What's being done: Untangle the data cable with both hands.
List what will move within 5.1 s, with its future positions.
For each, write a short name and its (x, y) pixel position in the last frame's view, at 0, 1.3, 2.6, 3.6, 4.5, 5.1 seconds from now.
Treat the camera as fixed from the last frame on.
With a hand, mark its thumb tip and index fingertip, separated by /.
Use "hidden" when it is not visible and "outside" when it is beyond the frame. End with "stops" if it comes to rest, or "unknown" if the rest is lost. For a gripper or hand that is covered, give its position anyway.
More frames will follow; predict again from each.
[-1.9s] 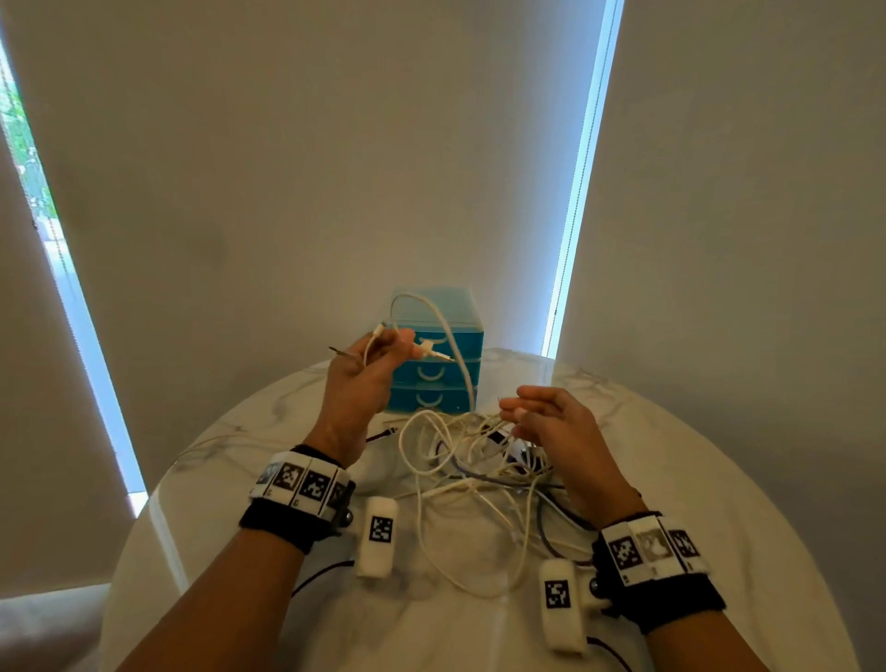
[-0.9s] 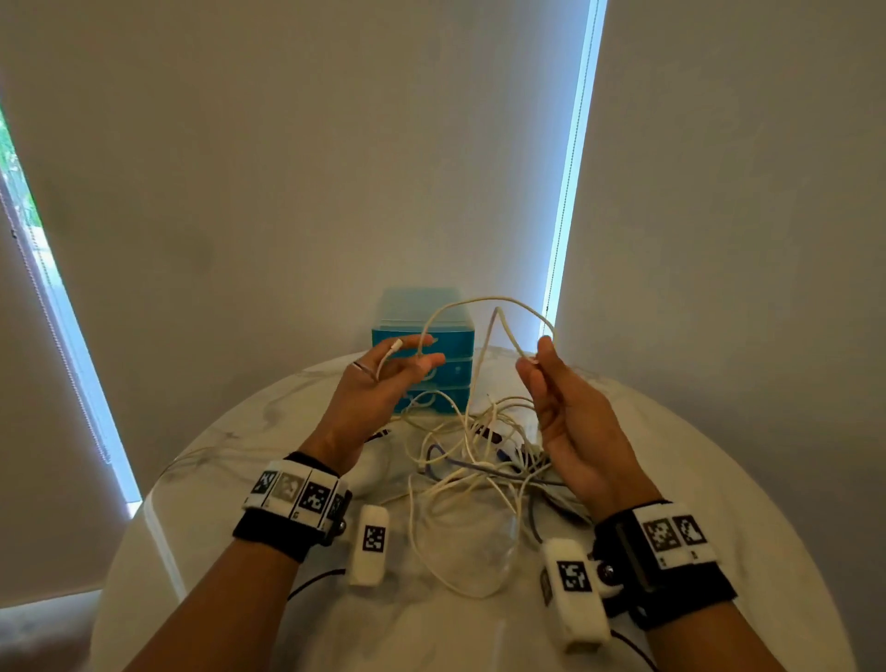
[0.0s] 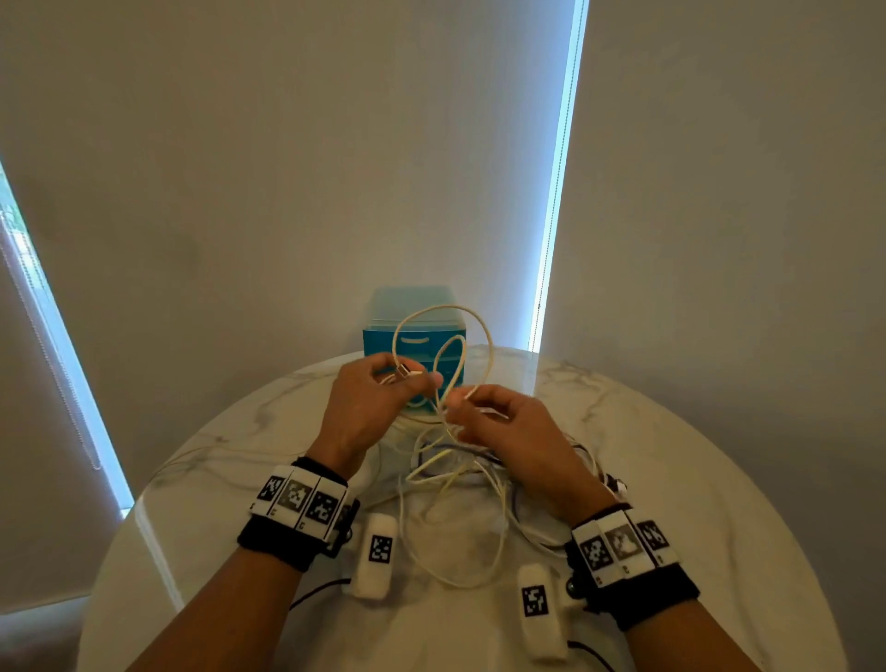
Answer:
white data cable: (457, 308) (552, 364) (468, 415) (453, 358) (477, 371) (494, 379)
left hand: (437, 377)/(422, 377) (482, 399)/(476, 403) (469, 401)/(467, 399) (408, 344)/(409, 384) (395, 316)/(483, 372) (464, 365)/(474, 351)
right hand: (453, 399)/(450, 393) (517, 353)/(498, 350) (480, 381)/(478, 376) (504, 362)/(496, 355) (451, 382)/(454, 376) (476, 366)/(466, 387)

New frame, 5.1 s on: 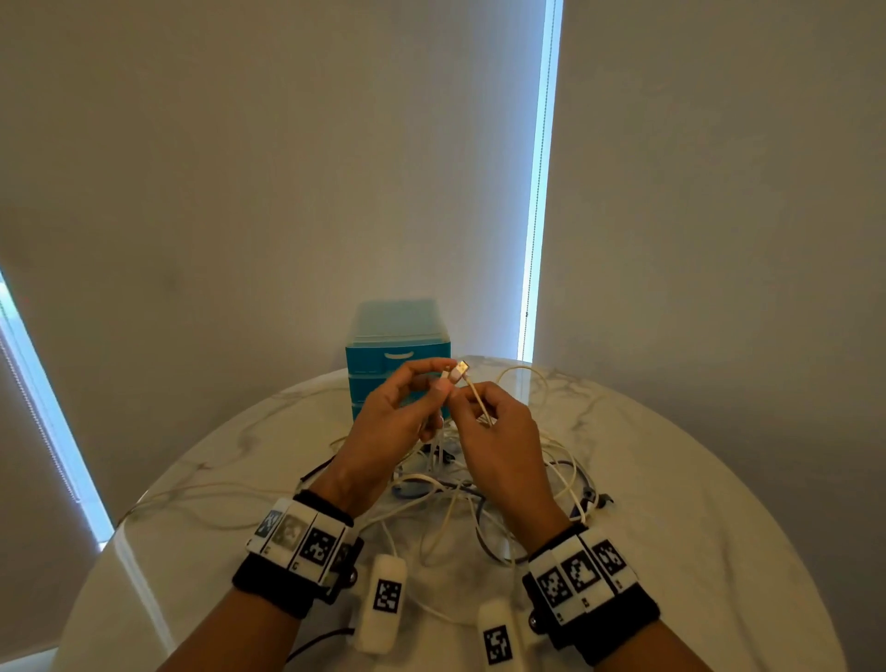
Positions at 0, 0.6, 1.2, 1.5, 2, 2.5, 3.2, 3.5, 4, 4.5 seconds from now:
white data cable: (476, 395) (419, 396) (415, 404) (437, 393) (401, 327) (380, 344) (413, 347) (407, 374) (434, 387) (326, 380)
left hand: (445, 381)/(455, 367) (410, 354)/(434, 387) (331, 317)/(333, 360) (431, 397)/(428, 405) (358, 342)/(376, 358) (272, 330)/(295, 336) (243, 369)/(257, 368) (240, 378)/(257, 373) (299, 366)/(304, 387) (225, 349)/(265, 350)
right hand: (457, 382)/(449, 404) (423, 401)/(411, 425) (484, 331)/(465, 321) (442, 347)/(447, 336) (489, 383)/(488, 380) (486, 390)/(484, 399) (584, 308)/(566, 316) (540, 279)/(535, 287) (609, 306)/(599, 295) (378, 319)/(360, 307)

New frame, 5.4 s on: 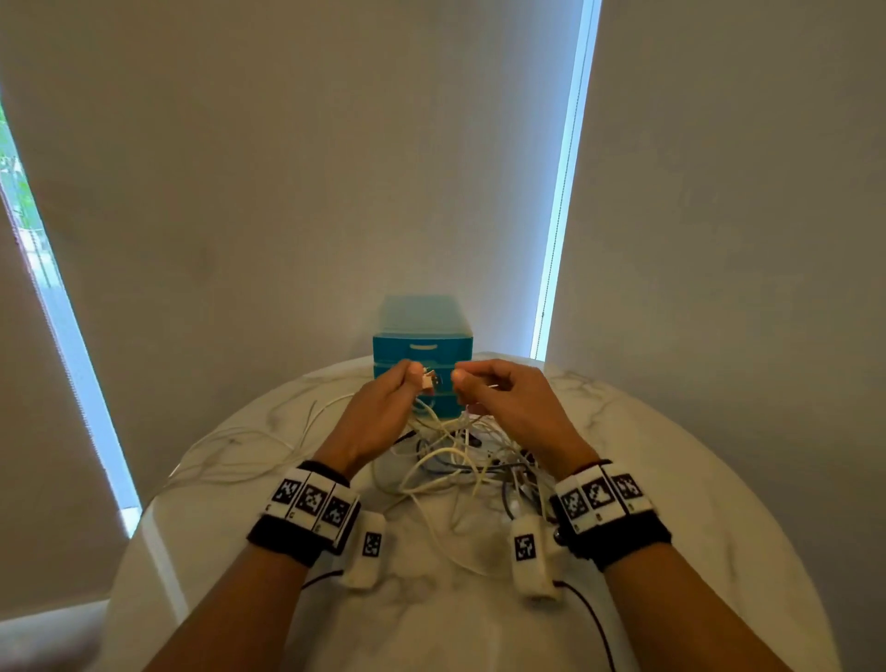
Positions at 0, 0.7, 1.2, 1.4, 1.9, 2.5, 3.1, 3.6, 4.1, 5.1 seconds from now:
white data cable: (318, 413) (333, 426) (274, 439) (266, 438) (260, 446) (252, 453) (248, 452) (248, 454) (258, 457) (254, 449)
beige braided data cable: (478, 409) (490, 377) (440, 370) (441, 316) (492, 358) (460, 347) (492, 296) (435, 389) (485, 313) (457, 290)
left hand: (416, 360)/(430, 388) (478, 403)/(460, 409) (360, 333)/(364, 349) (368, 331)/(374, 346) (435, 361)/(436, 382) (441, 369)/(443, 375) (401, 346)/(425, 369) (418, 352)/(431, 374) (450, 377)/(461, 381) (418, 346)/(419, 352)
right hand: (457, 371)/(457, 363) (507, 384)/(506, 381) (494, 433)/(499, 436) (529, 382)/(524, 385) (562, 372)/(544, 368) (466, 420)/(470, 412) (574, 364)/(565, 357) (560, 353)/(530, 380) (512, 363)/(485, 386) (472, 412)/(475, 408)

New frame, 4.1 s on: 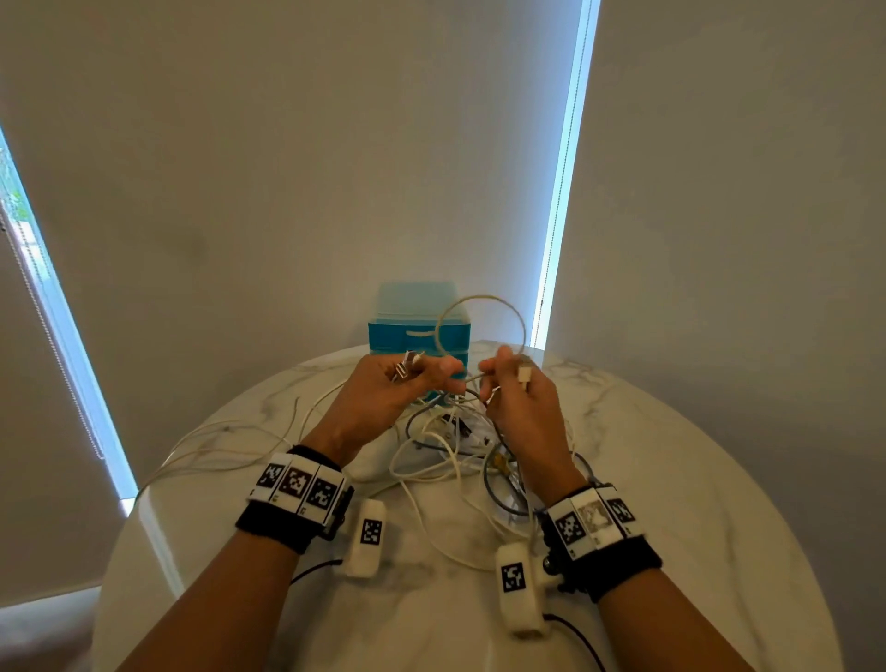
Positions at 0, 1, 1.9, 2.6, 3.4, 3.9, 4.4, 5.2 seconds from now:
white data cable: (249, 443) (246, 435) (273, 442) (273, 445) (272, 446) (248, 446) (247, 444) (234, 438)
beige braided data cable: (482, 296) (453, 274) (512, 332) (546, 340) (571, 335) (466, 369) (455, 314) (525, 235)
left hand: (446, 362)/(457, 366) (413, 330)/(415, 337) (464, 389)/(461, 373) (456, 367)/(458, 368) (447, 346)/(465, 379) (421, 345)/(418, 350) (399, 333)/(423, 360) (348, 292)/(351, 355)
right hand: (510, 348)/(482, 371) (469, 398)/(472, 394) (525, 334)/(499, 326) (440, 399)/(445, 397) (519, 347)/(499, 347) (500, 347)/(492, 388) (465, 313)/(469, 333) (548, 235)/(533, 220)

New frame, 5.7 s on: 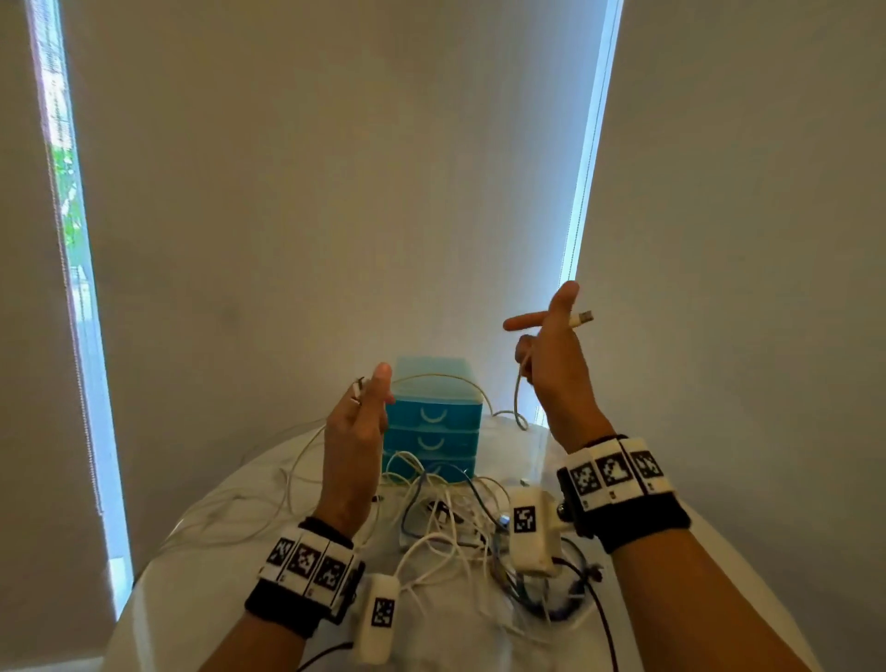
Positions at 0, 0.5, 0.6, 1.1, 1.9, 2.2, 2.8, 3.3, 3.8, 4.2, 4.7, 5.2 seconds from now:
white data cable: (256, 520) (269, 529) (271, 531) (258, 537) (424, 499) (367, 477) (349, 490) (284, 419) (296, 539) (301, 535) (289, 529) (307, 523)
beige braided data cable: (457, 378) (423, 373) (425, 374) (413, 376) (485, 389) (441, 311) (437, 419) (120, 498) (248, 497) (253, 504) (248, 497) (258, 502)
dark data cable: (519, 575) (519, 575) (519, 575) (519, 575) (519, 575) (519, 575) (519, 575) (495, 513) (523, 495) (509, 504) (503, 477) (520, 473)
left hand: (379, 373)/(392, 412) (408, 394)/(444, 412) (406, 394)/(446, 408) (377, 388)/(474, 395) (461, 384)/(454, 378) (411, 303)/(406, 308) (455, 448)/(466, 432) (400, 365)/(404, 413) (464, 447)/(443, 467) (459, 437)/(473, 457) (374, 433)/(389, 430) (510, 487)/(503, 472)
right hand: (567, 291)/(502, 325) (472, 396)/(478, 429) (460, 403)/(477, 442) (430, 432)/(441, 438) (512, 450)/(515, 476) (510, 431)/(509, 453) (441, 389)/(450, 408) (475, 455)/(479, 448) (510, 467)/(514, 455) (492, 482)/(493, 464) (519, 486)/(527, 514) (550, 455)/(528, 455)

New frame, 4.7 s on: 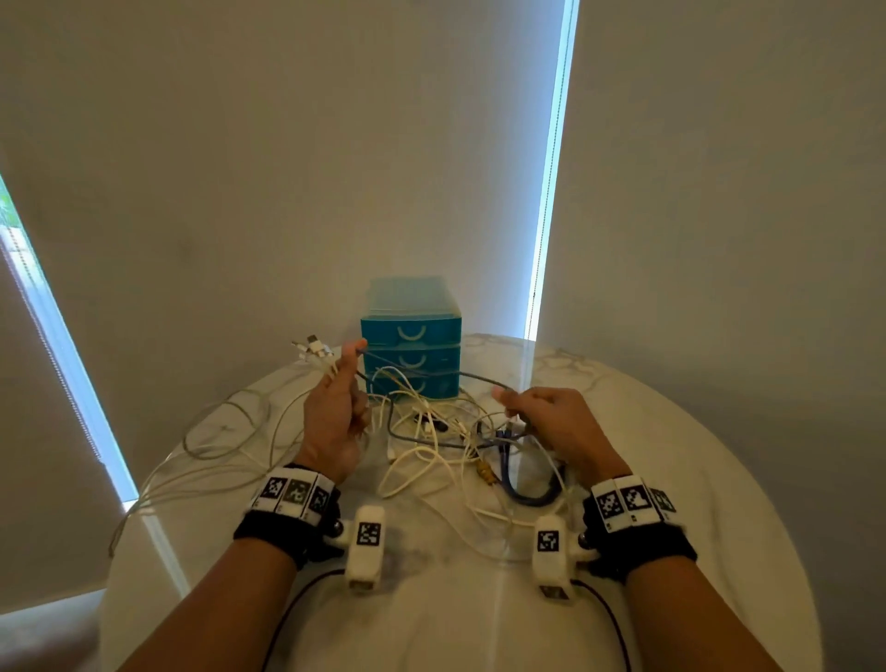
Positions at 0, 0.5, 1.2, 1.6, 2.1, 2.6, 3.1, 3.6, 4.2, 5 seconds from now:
white data cable: (273, 450) (284, 440) (279, 455) (282, 452) (278, 442) (277, 441) (280, 439) (281, 438) (280, 431) (284, 439)
beige braided data cable: (224, 424) (229, 425) (231, 427) (244, 420) (241, 421) (228, 416) (233, 418) stops
dark data cable: (478, 378) (494, 370) (434, 286) (507, 341) (504, 358) (507, 391) (461, 404) (468, 387) (484, 339) (477, 377)
left hand: (348, 352)/(364, 349) (487, 389)/(481, 377) (406, 349)/(410, 349) (435, 366)/(437, 375) (428, 355)/(434, 376) (444, 436)/(443, 436) (426, 406)/(427, 411) (436, 395)/(434, 390) (410, 347)/(411, 373) (451, 397)/(444, 381)
right hand: (499, 390)/(509, 415) (528, 356)/(507, 359) (460, 382)/(434, 419) (565, 365)/(549, 365) (539, 345)/(522, 360) (559, 335)/(541, 357) (479, 414)/(485, 402) (455, 398)/(454, 396) (502, 365)/(526, 357) (523, 343)/(502, 350)

